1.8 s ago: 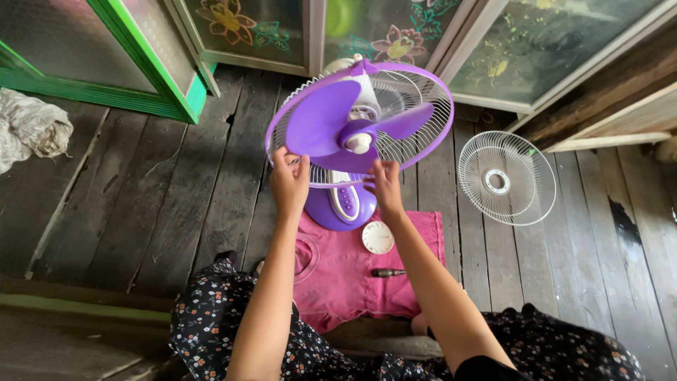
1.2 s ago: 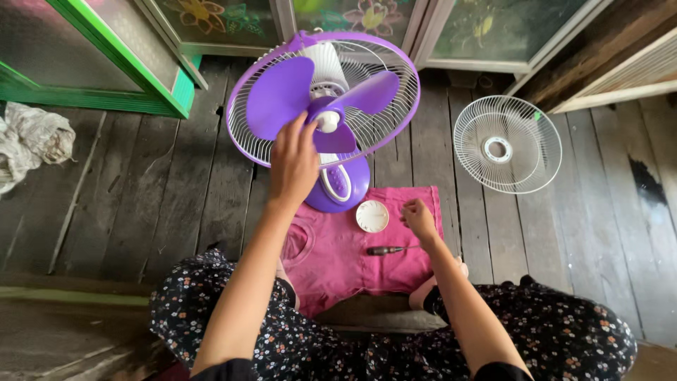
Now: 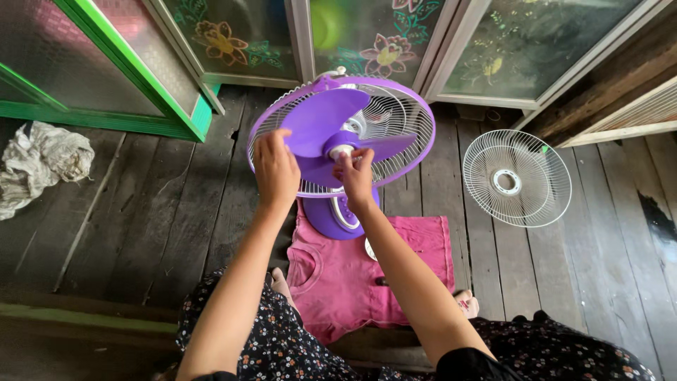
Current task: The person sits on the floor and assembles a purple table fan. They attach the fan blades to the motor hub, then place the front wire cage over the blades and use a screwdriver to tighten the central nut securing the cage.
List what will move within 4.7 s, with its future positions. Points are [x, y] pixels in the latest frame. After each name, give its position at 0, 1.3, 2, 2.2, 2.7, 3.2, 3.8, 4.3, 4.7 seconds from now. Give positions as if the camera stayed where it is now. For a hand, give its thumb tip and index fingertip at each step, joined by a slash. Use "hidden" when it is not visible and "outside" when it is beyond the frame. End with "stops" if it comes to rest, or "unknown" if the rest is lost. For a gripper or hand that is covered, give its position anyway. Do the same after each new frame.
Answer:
white blade nut: [342, 153] [354, 150] stops
left hand: [289, 147]/[286, 130] [293, 136]/[291, 129] [291, 142]/[286, 135] [290, 142]/[286, 135] [289, 167]/[278, 166] [321, 141]/[303, 113] [292, 138]/[294, 111] [294, 143]/[296, 116] [292, 147]/[290, 115]
right hand: [342, 150]/[352, 152] [365, 142]/[364, 153] [360, 142]/[364, 150] [355, 147]/[367, 147] [327, 172]/[340, 134] [344, 165]/[343, 165] [361, 146]/[367, 153] stops

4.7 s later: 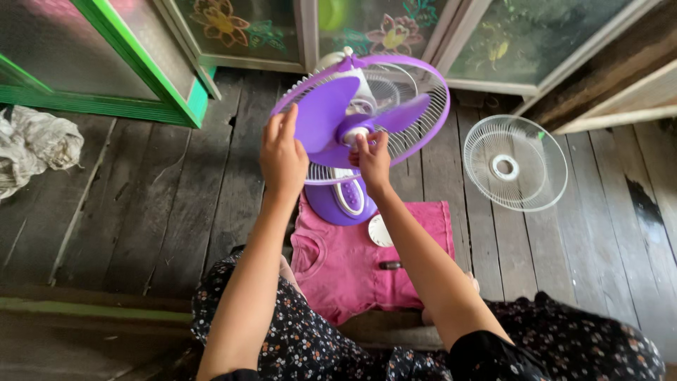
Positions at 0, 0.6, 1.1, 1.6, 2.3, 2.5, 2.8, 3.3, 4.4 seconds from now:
purple fan blades: [352, 124] [340, 131] stops
white wire front cage: [513, 164] [513, 164] [513, 164] [513, 164] [513, 164] [481, 178] [456, 221] [416, 281] [359, 266]
left hand: [294, 137]/[292, 103] [372, 227]/[387, 218] [374, 253]/[378, 249] [361, 256]/[365, 252] [365, 256]/[369, 250] [361, 260]/[365, 253] [352, 259]/[353, 253] [339, 256]/[338, 250] [286, 267]/[290, 273]
right hand: [359, 136]/[366, 141] [400, 227]/[399, 224] [421, 247]/[419, 246] [484, 202]/[477, 207] [485, 227]/[490, 222] [495, 240]/[494, 231] [519, 237]/[507, 228] [465, 233]/[451, 227] [385, 249]/[377, 243]

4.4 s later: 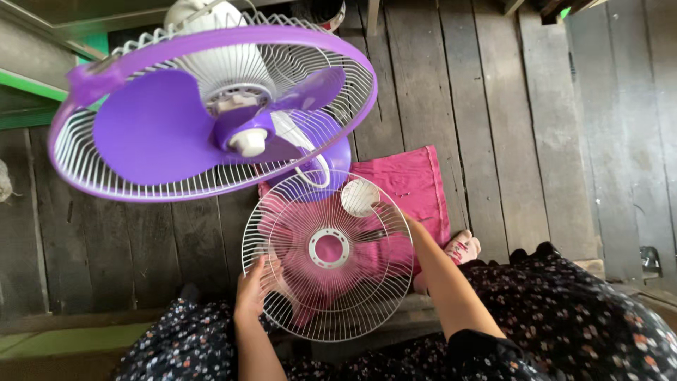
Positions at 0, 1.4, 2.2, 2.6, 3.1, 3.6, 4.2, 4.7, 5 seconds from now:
white wire front cage: [329, 252] [360, 274] [339, 297] [319, 284] [334, 281] [365, 241] [362, 227] [336, 272] [329, 294]
white round center cap: [361, 198] [363, 235] [352, 259] [335, 241] [316, 201] [318, 208] [325, 206] [324, 228] [338, 251]
left hand: [260, 257]/[271, 257] [276, 270]/[291, 255] [271, 262]/[332, 242] [295, 250]/[329, 232] [297, 234]/[313, 230] [296, 207]/[309, 207] [307, 208]/[322, 206] [308, 224]/[331, 219] [304, 237]/[329, 229]
right hand: [373, 209]/[366, 201] [404, 227]/[370, 224] [425, 234]/[396, 227] [431, 225]/[416, 217] [433, 229]/[419, 224] [453, 222]/[442, 220] [442, 220]/[431, 219] [422, 223]/[411, 218] [426, 225]/[414, 219]

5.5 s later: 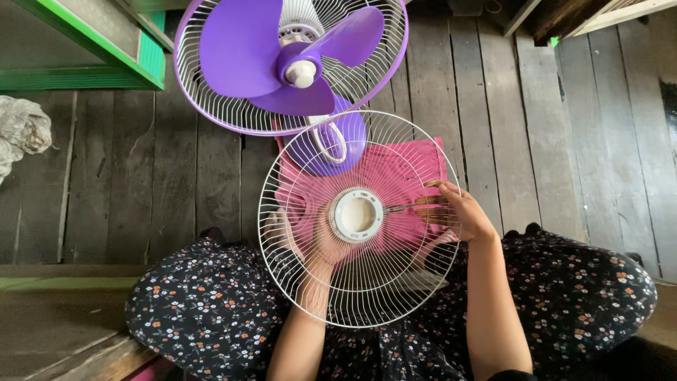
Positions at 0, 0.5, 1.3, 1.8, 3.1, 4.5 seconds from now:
right hand: [442, 185]/[429, 184] [444, 185]/[429, 184] [440, 186]/[426, 186] [441, 186]/[428, 185] [441, 185]/[427, 184] [461, 174]/[430, 182]

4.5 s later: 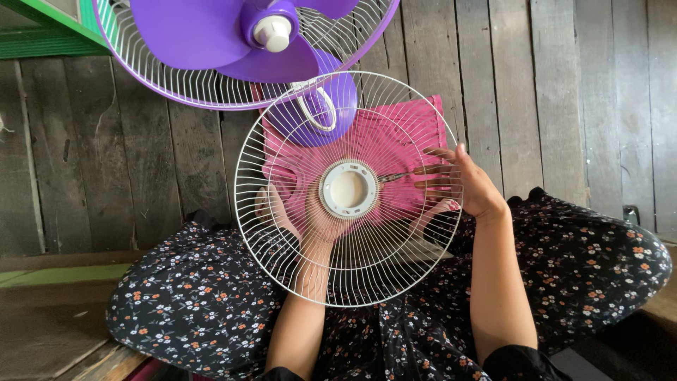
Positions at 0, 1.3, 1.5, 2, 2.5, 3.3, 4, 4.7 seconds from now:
white wire front cage: [348, 189] [335, 167] [337, 167] [346, 179] [355, 193] [354, 200] stops
white round center cap: [348, 189] [336, 165] [338, 165] [345, 176] [351, 190] [349, 198] stops
small metal screw: hidden hidden hidden hidden [375, 156] [355, 169] stops
left hand: [320, 176]/[350, 167] [293, 148]/[344, 142] [295, 149]/[344, 142] [312, 164]/[353, 154] [322, 180]/[353, 166] [346, 203]/[352, 171] [331, 186]/[354, 172] [342, 196]/[355, 172]
right hand: [463, 142]/[429, 151] [410, 149]/[405, 146] [411, 146]/[411, 150] [503, 89]/[501, 85] [381, 157]/[377, 149] [358, 172]/[357, 163] [358, 176]/[353, 168] [360, 177]/[349, 158]

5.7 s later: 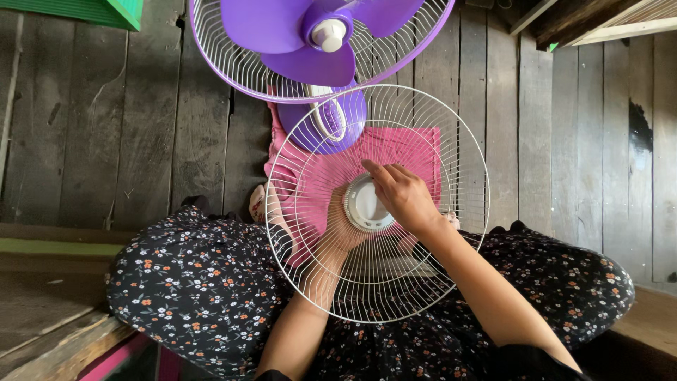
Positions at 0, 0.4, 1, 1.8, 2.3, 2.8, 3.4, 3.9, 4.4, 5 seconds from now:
white wire front cage: [376, 203] [375, 203] [375, 202] [376, 202] [377, 204] [376, 204] [376, 205] [360, 202] [361, 193] [359, 199]
left hand: [348, 183]/[377, 179] [348, 183]/[374, 178] [347, 183]/[374, 177] [345, 185]/[375, 180] [350, 186]/[379, 181] [350, 185]/[377, 181] [350, 185]/[379, 183] [337, 182]/[365, 176] [330, 175]/[364, 168] [324, 179]/[354, 173]
right hand: [372, 183]/[365, 158] [376, 186]/[362, 160] [373, 191]/[357, 160] [375, 188]/[373, 181] [373, 187]/[375, 183] [374, 188]/[371, 180] [375, 188]/[373, 178] [532, 128]/[527, 122] [382, 208]/[380, 211] [376, 203]/[371, 212]

